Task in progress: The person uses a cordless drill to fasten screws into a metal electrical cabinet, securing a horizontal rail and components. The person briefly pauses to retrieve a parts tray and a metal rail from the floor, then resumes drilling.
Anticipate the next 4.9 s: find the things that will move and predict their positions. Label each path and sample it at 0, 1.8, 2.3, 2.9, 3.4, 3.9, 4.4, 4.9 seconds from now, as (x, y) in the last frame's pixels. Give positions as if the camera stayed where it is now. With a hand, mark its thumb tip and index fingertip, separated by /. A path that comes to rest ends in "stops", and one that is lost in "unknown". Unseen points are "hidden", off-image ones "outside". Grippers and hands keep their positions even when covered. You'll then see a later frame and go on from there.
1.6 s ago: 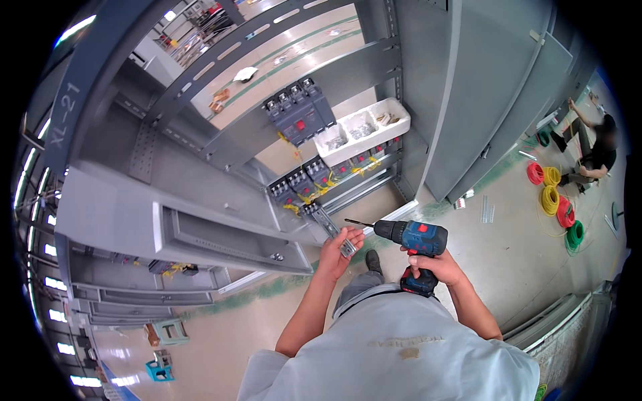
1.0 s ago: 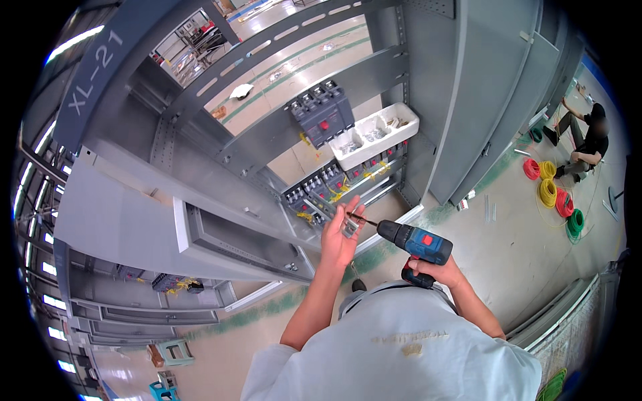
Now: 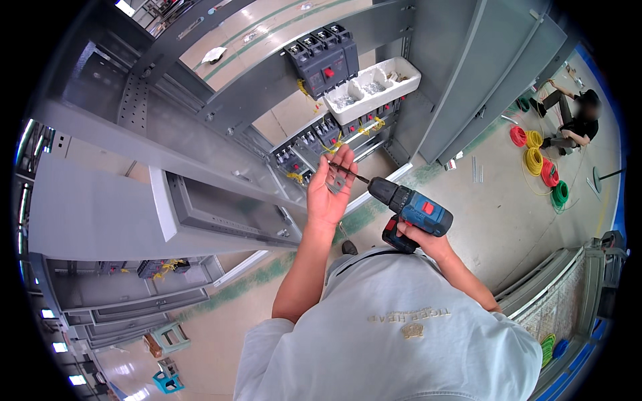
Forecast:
blue and black cordless drill: (415, 207) (418, 190) (415, 194) (387, 170) (362, 155) (348, 142) (347, 140) (345, 138)
short slotted metal rail: (321, 168) (313, 159) (270, 120) (258, 100) stops
left hand: (319, 158)/(331, 156) (308, 153)/(323, 151) (266, 118)/(266, 116) (251, 98)/(262, 101) (258, 97)/(266, 98) stops
right hand: (402, 228)/(402, 221) (398, 208)/(395, 193) (397, 212)/(393, 199) (368, 188)/(368, 181) (347, 176)/(347, 169) (337, 162)/(339, 160) (336, 161)/(338, 158) (332, 157)/(336, 153)

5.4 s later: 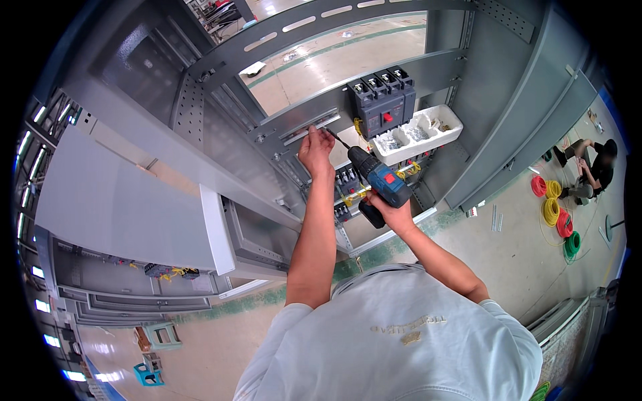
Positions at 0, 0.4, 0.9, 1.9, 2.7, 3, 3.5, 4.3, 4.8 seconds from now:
blue and black cordless drill: (383, 179) (382, 178) (376, 178) (370, 178) (363, 180) (368, 185) stops
right hand: (369, 195)/(372, 190) (368, 192)/(371, 188) (363, 192)/(368, 187) (359, 193)/(365, 180) (360, 190)/(367, 173) (364, 196)/(369, 179) stops

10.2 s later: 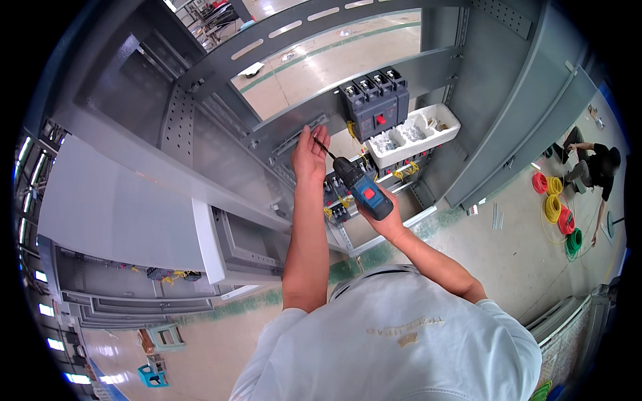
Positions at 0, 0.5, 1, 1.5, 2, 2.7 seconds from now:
blue and black cordless drill: (366, 191) (374, 200) (383, 209) (388, 214) (392, 218) (406, 219)
short slotted metal rail: (299, 137) (299, 141) (307, 142) (310, 145) (312, 151) (324, 156)
left hand: (305, 128)/(312, 129) (305, 133)/(311, 136) (310, 135)/(317, 138) (309, 139)/(323, 140) (313, 145)/(325, 147) (323, 154)/(335, 154)
right hand: (358, 209)/(364, 188) (366, 216)/(369, 198) (374, 225)/(375, 214) (378, 231)/(380, 220) (380, 233)/(384, 224) (391, 234)/(393, 226)

